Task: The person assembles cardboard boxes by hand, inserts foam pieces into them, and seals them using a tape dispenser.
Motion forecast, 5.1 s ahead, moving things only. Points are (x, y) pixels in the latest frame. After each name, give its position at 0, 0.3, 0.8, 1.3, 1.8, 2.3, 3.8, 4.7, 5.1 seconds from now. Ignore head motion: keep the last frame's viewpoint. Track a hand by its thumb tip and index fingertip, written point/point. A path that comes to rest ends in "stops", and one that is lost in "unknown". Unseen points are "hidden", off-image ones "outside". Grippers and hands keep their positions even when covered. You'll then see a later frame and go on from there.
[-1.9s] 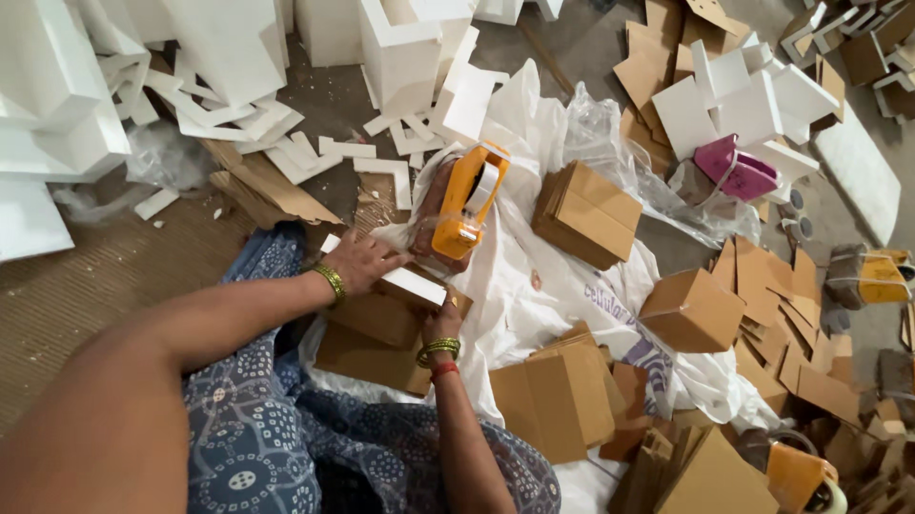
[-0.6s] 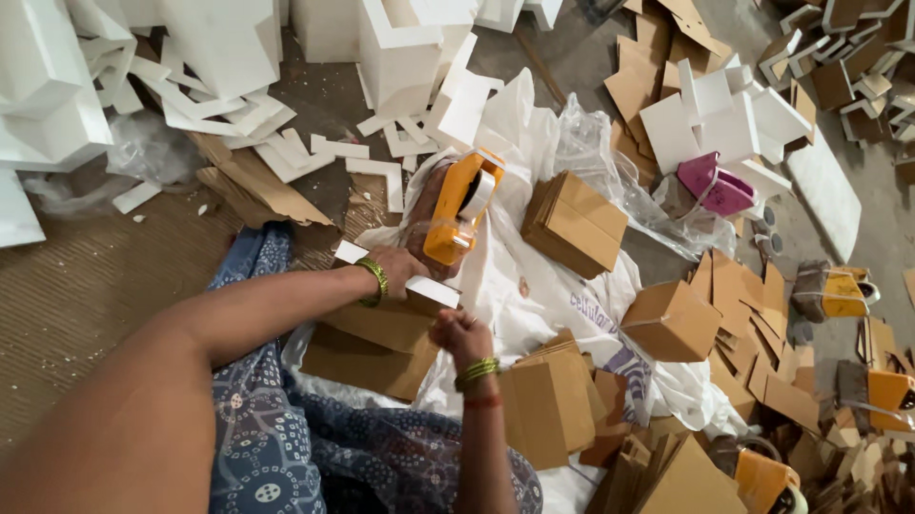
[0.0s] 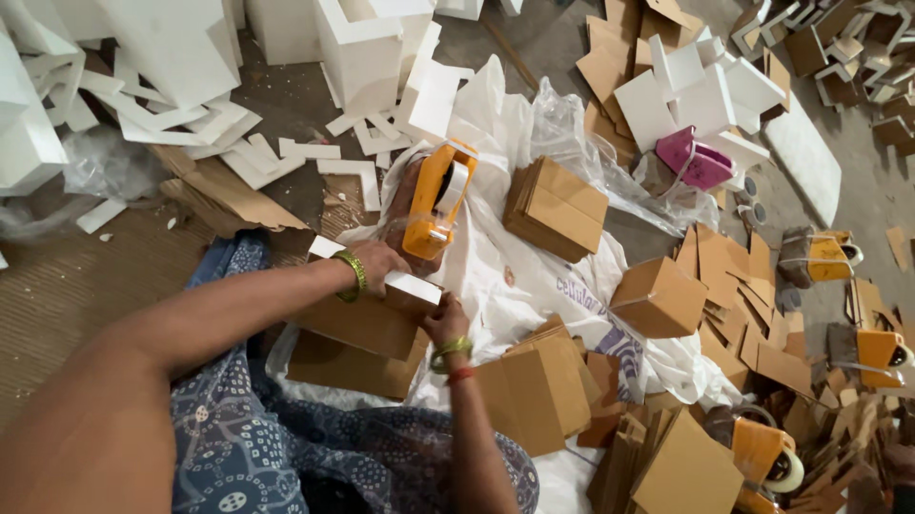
foam corner piece clad in cardboard: (369, 304) (373, 306) (370, 307) (355, 305) (376, 295) (455, 328) (431, 329) (423, 332) (425, 343)
left hand: (382, 292)/(409, 274) (382, 297)/(410, 272) (374, 285)/(405, 276) (370, 300)/(389, 281) (366, 279)/(383, 274) (434, 302)/(440, 271) (420, 310)/(427, 280) (409, 304)/(415, 280) (382, 284)/(399, 275)
right hand: (421, 315)/(437, 304) (451, 249)/(444, 253) (422, 258)/(420, 273) (404, 283)/(400, 277) (420, 308)/(427, 290) (473, 234)/(477, 247) (449, 258)/(451, 261) (403, 279)/(406, 252) (455, 346)/(461, 313)

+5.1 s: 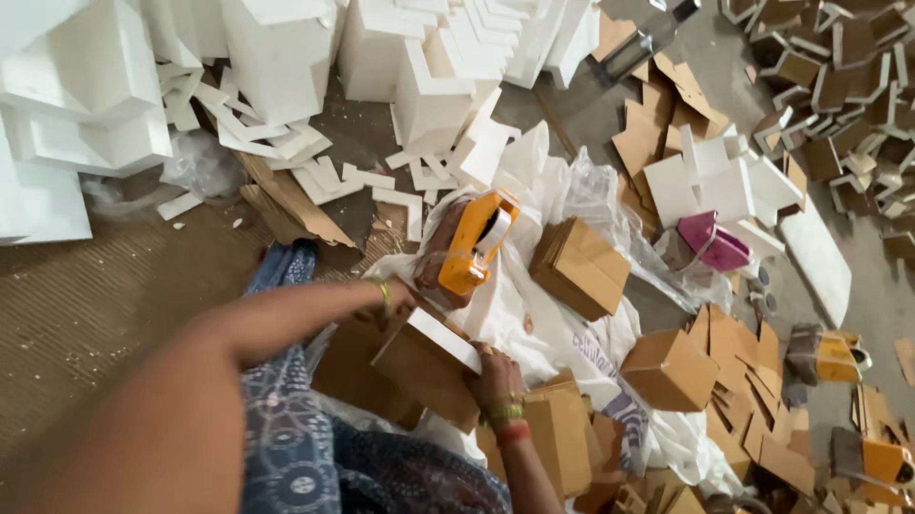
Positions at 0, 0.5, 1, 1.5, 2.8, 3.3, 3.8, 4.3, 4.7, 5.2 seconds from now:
white foam corner piece: (433, 107) (433, 107) (411, 117) (521, 366) (413, 321) (422, 314) (417, 322) (357, 319) (433, 300) (436, 302)
large creased cardboard sheet: (357, 371) (357, 371) (357, 371) (357, 371) (357, 371) (395, 357) (391, 367) (378, 379) (381, 365) (378, 364)
small creased cardboard sheet: (550, 435) (550, 435) (550, 435) (550, 435) (550, 435) (536, 396) (528, 356) (416, 328) (422, 328) (408, 328)
left hand: (397, 301)/(414, 294) (410, 151)/(437, 101) (406, 133)/(408, 110) (482, 342)/(517, 326) (415, 314)/(425, 288) (407, 297)/(416, 283) (409, 301)/(421, 289) (415, 306)/(451, 300) (415, 294)/(418, 289) (423, 304)/(435, 297)
right hand: (462, 370)/(472, 338) (591, 351)/(591, 320) (536, 411)/(540, 395) (516, 390)/(526, 372) (446, 309)/(457, 277) (543, 415)/(569, 402) (528, 356)/(533, 350) (426, 309)/(426, 304) (432, 302)/(447, 282) (440, 316)/(449, 298)

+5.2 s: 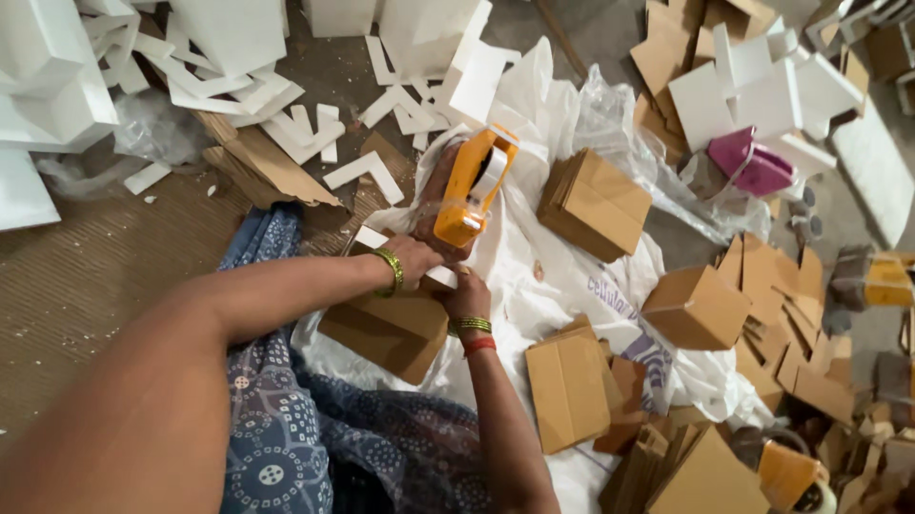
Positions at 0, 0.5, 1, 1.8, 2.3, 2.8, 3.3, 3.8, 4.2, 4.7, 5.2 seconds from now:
white foam corner piece: (436, 274) (442, 277) (439, 275) (434, 279) (433, 280) (429, 288) (435, 284) (462, 293) (466, 294) (464, 291) (450, 283)
large creased cardboard sheet: (379, 340) (383, 339) (372, 336) (377, 344) (378, 344) (378, 344) (439, 271) hidden hidden hidden hidden
small creased cardboard sheet: (400, 306) (402, 302) (397, 303) (398, 307) (398, 306) (395, 314) (400, 306) (416, 317) (397, 305) (402, 308) (418, 324)
left hand: (421, 277)/(434, 268) (418, 278)/(432, 268) (412, 273)/(431, 266) (407, 281)/(437, 267) (407, 276)/(434, 267) (406, 282)/(421, 272) (396, 263)/(416, 247) (423, 279)/(439, 254) (422, 273)/(437, 254) (424, 281)/(435, 256) (428, 294)/(432, 264)
right hand: (441, 288)/(450, 269) (479, 209)/(479, 217) (441, 309)/(440, 312) (477, 240)/(470, 244) (470, 238)/(467, 244) (448, 279)/(448, 278) (465, 321)/(467, 304) (488, 217)/(484, 225) (427, 294)/(424, 291) (431, 301)/(437, 305) (474, 233)/(466, 239)

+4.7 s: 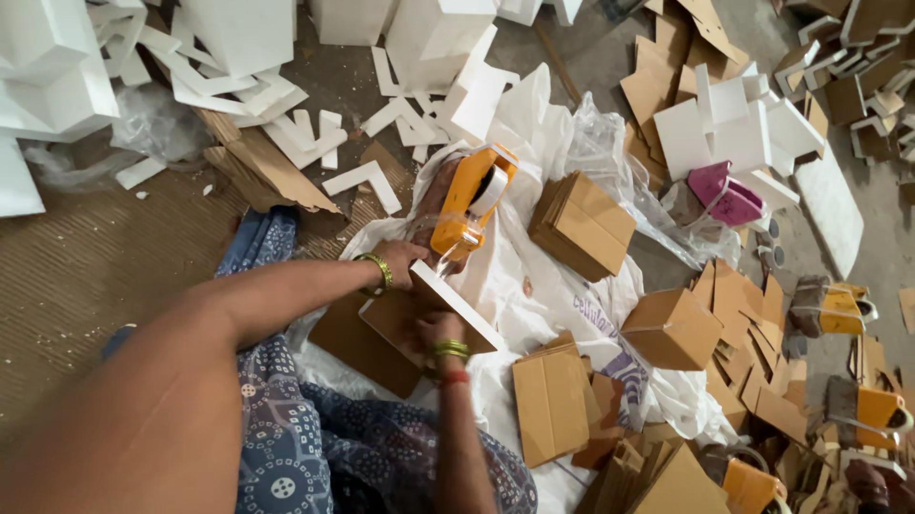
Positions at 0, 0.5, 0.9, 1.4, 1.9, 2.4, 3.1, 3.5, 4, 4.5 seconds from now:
white foam corner piece: (455, 303) (441, 294) (436, 288) (426, 295) (424, 295) (459, 266) (454, 299) (425, 288) stops
large creased cardboard sheet: hidden hidden hidden hidden (410, 270) (469, 311) (472, 287) hidden hidden hidden
small creased cardboard sheet: (403, 320) (421, 337) (416, 334) (417, 338) (416, 340) (420, 337) (427, 338) (390, 321) (389, 315) (383, 318)
left hand: (416, 291)/(428, 267) (419, 305)/(424, 275) (418, 303)/(419, 274) (411, 303)/(418, 268) (407, 307)/(405, 285) (439, 296)/(436, 261) (418, 307)/(448, 275) (397, 284)/(416, 271) (400, 289)/(420, 276) (395, 294)/(426, 276)
right hand: (420, 311)/(426, 316) (469, 247)/(461, 252) (464, 243)/(460, 248) (430, 261)/(437, 267) (427, 319)/(442, 299) (455, 332)/(472, 333) (476, 335)/(496, 305) (488, 239)/(488, 237) (468, 301)/(463, 305) (431, 315)/(449, 327)

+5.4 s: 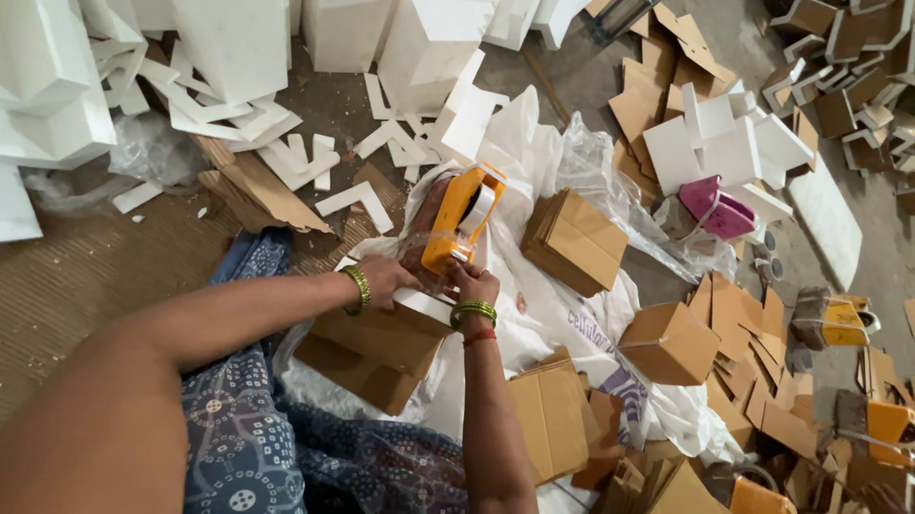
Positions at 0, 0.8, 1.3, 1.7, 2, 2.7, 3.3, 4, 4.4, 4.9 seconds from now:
white foam corner piece: (415, 301) (411, 304) (430, 295) (455, 300) (471, 306) (460, 306) (442, 302) (417, 294) (419, 302) (432, 321)
small creased cardboard sheet: (380, 331) (382, 334) (413, 332) (438, 345) (417, 331) (464, 343) (428, 348) (406, 334) (412, 340) (417, 352)
left hand: (389, 310)/(420, 291) (397, 308)/(425, 294) (388, 297)/(403, 266) (429, 314)/(444, 281) (436, 301)/(440, 281) (412, 311)/(433, 284) (421, 312)/(422, 287) (402, 309)/(410, 277) (398, 299)/(406, 281) (389, 303)/(394, 285)
right hand: (455, 262)/(452, 267) (413, 333)/(423, 300) (479, 258)/(489, 254) (476, 245)/(469, 251) (431, 320)/(427, 322) (422, 307)/(422, 316) (457, 256)/(452, 265) (440, 265)/(437, 260) (407, 273)/(413, 270) (456, 352)/(465, 328)

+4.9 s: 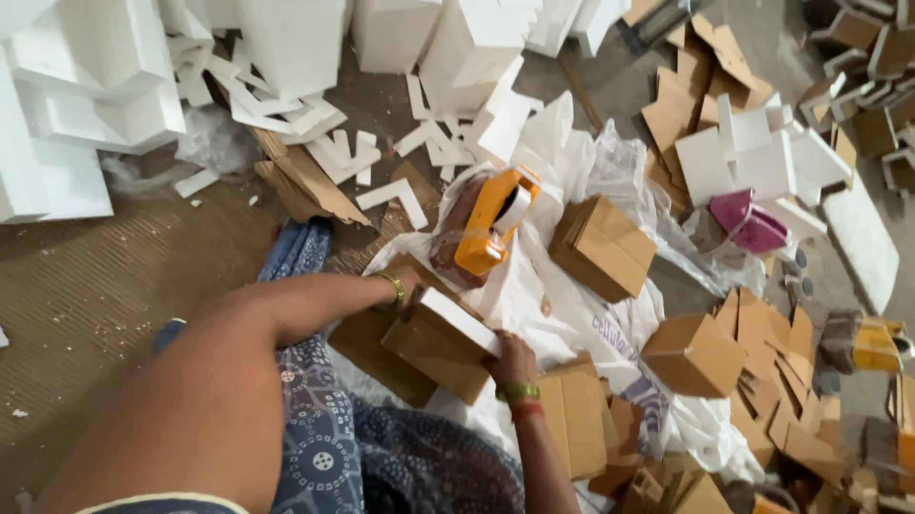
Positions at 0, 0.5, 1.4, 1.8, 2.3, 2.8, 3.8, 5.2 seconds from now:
white foam corner piece: (290, 50) (290, 50) (577, 347) (518, 326) (411, 320) (430, 311) (430, 311) (459, 298)
large creased cardboard sheet: (372, 350) (372, 350) (372, 350) (406, 324) (403, 352) (435, 340) (408, 340) (408, 342)
small creased cardboard sheet: (575, 420) (575, 420) (575, 420) (575, 420) (575, 420) (575, 420) (538, 358) (453, 310)
left hand: (416, 301)/(422, 284) (312, 42)/outside (438, 293)/(464, 264) (409, 273)/(416, 268) (429, 278)/(430, 275) (413, 287)/(424, 275) stops
right hand: (480, 354)/(491, 331) (483, 409)/(487, 365) (562, 387)/(591, 383) (540, 366)/(570, 355) (449, 323)/(470, 289) (567, 378)/(587, 383) (515, 386)/(508, 378) (475, 314)/(498, 295)

